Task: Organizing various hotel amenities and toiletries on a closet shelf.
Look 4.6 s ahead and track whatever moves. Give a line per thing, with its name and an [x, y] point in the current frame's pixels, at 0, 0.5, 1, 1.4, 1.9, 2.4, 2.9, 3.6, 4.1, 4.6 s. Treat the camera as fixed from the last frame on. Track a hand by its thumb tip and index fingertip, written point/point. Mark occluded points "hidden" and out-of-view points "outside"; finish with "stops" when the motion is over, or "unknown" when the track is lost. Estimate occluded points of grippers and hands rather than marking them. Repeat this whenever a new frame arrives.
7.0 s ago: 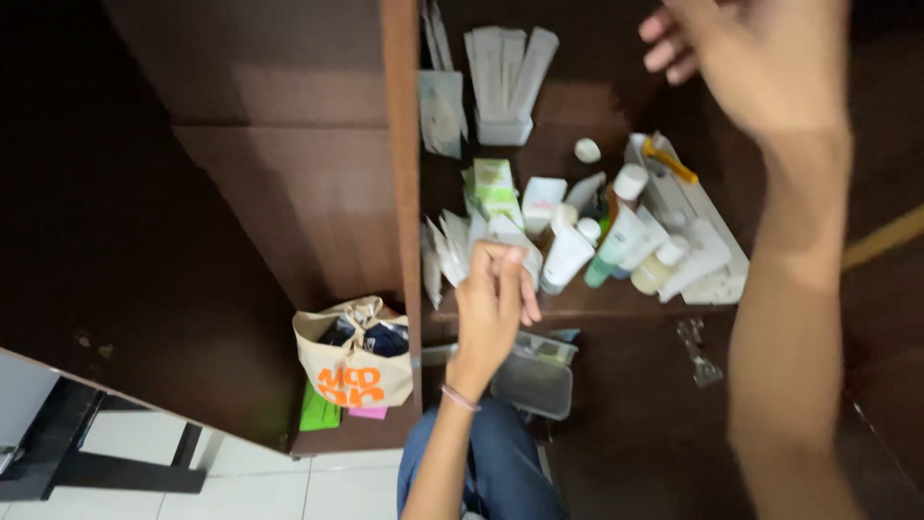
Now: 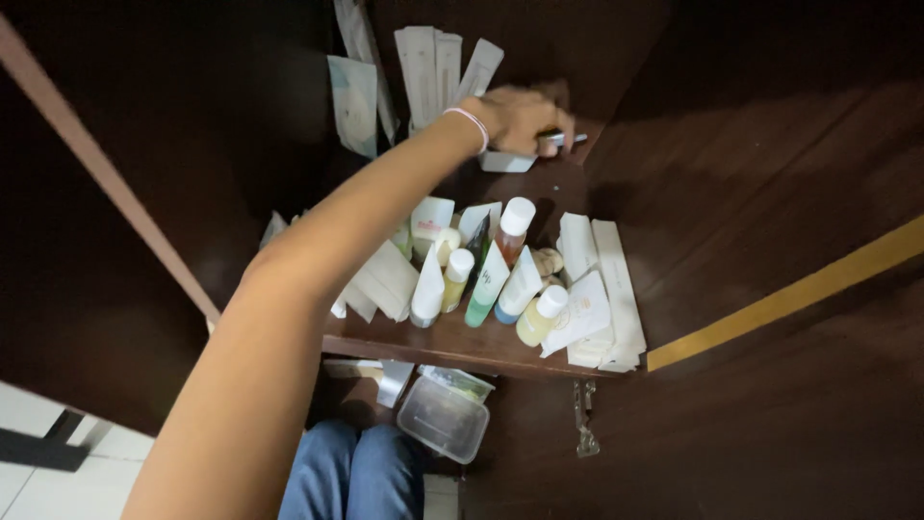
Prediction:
yellow and silver razors: [563, 139] [562, 137] [543, 143] [527, 148] stops
long white box: [618, 289] [618, 289] [618, 289] [618, 289] [616, 291] [599, 259] [604, 163] [613, 128] [600, 121] [601, 125]
left hand: [542, 147]/[556, 137] [507, 160]/[540, 158] [623, 194]/[617, 164] [493, 494]/[487, 475] [319, 471]/[356, 460] [326, 477]/[358, 465] [327, 476]/[358, 464] [336, 464]/[367, 455] stops

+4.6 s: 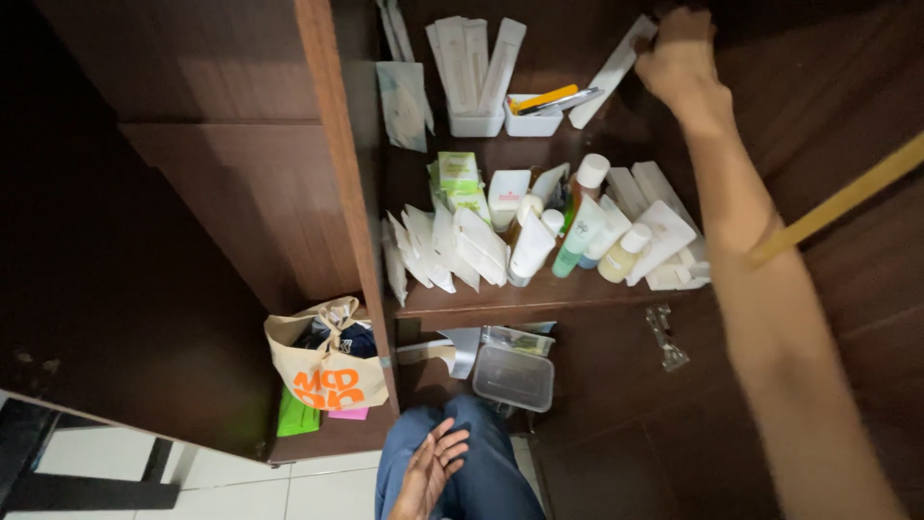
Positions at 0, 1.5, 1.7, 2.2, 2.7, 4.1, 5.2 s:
long white box: [612, 72] [830, 131] stops
long white box: [660, 194] [688, 267] [712, 248] [705, 112] [681, 97] [910, 126] [910, 126]
left hand: [429, 438]/[450, 423] [687, 240]/[703, 241] [696, 230]/[707, 226] [694, 87]/[689, 50] [645, 72]/[654, 46] [655, 80]/[670, 64] [669, 265]/[685, 257]
right hand: [650, 47]/[668, 40] [689, 324]/[703, 293] [685, 324]/[699, 285] [693, 316]/[721, 273] [688, 314]/[708, 272] [685, 316]/[708, 275] [686, 329]/[746, 295]

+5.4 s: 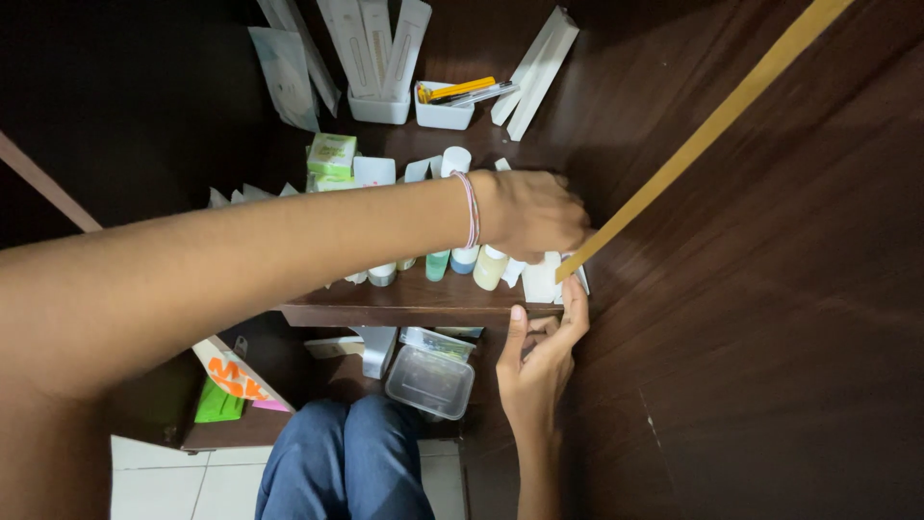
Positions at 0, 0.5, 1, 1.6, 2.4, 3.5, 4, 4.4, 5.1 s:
long white box: [505, 169] [545, 168] [524, 101] [536, 101] [535, 88] [522, 107] stops
long white box: [572, 272] [572, 272] [572, 272] [572, 272] [572, 272] [570, 166] hidden hidden [547, 105]
left hand: [533, 255]/[556, 239] [562, 181]/[583, 152] [554, 67]/[541, 55] [565, 70]/[558, 54] [537, 87]/[538, 68] [577, 121]/[583, 100] unknown
right hand: [517, 316]/[574, 283] [514, 313]/[569, 279] [514, 310]/[566, 278] [509, 308]/[562, 275] [512, 308]/[563, 275] [495, 324]/[541, 289] stops

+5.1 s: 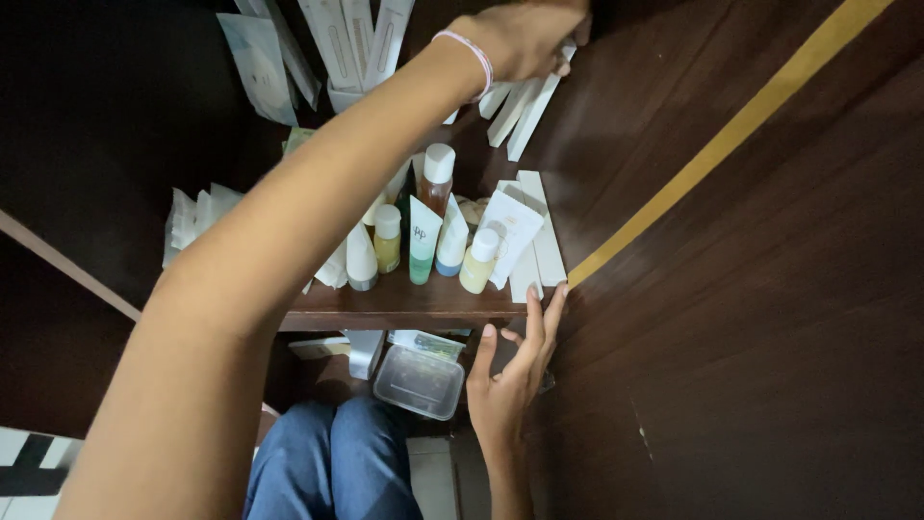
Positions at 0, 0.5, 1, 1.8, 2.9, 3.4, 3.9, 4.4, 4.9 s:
long white box: [523, 266] [523, 266] [523, 266] [523, 266] [523, 266] [558, 255] [535, 91] [517, 106] [534, 127]
left hand: [560, 71]/[571, 42] [570, 73]/[580, 48] [572, 66]/[594, 19] [561, 116]/[571, 45] [531, 283]/[566, 274] [532, 267]/[580, 241] [563, 50]/[555, 33] [549, 64]/[528, 52] [563, 95]/[566, 63]
right hand: [488, 328]/[531, 291] [487, 330]/[531, 292] [486, 331]/[530, 291] [484, 331]/[529, 291] [483, 338]/[514, 310] [488, 340]/[516, 325] stops

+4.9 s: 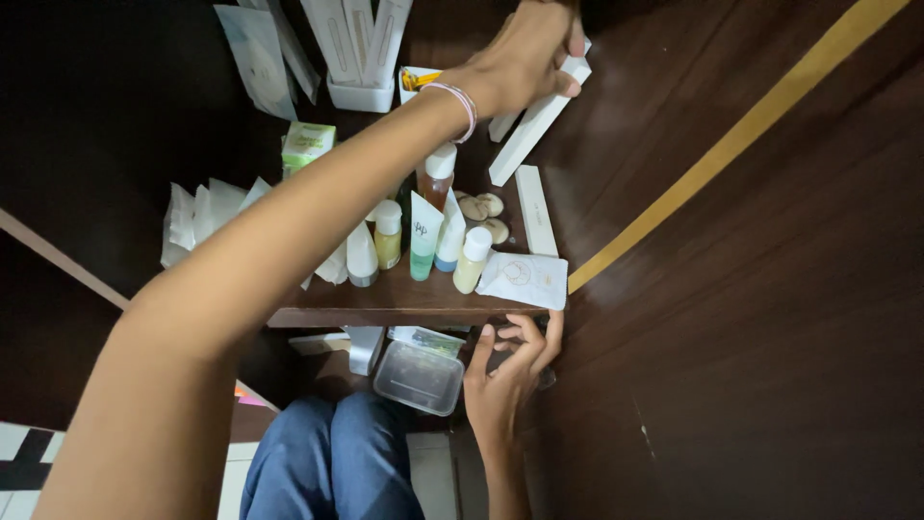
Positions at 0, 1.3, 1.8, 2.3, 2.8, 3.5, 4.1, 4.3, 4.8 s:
long white box: [537, 121] [551, 109] [551, 109] [551, 109] [551, 109] [537, 118] [542, 116] [537, 124] [537, 124]
long white box: [536, 211] hidden [571, 197] [572, 144] [556, 152] [560, 153] [560, 153] [565, 153] [565, 143]
left hand: [567, 88]/[569, 56] [521, 245]/[553, 245] [552, 207]/[581, 189] [581, 138]/[568, 122] [569, 157]/[514, 121] [528, 138]/[512, 121] [522, 158]/[502, 121] [558, 174]/[518, 146] [563, 148]/[545, 126]

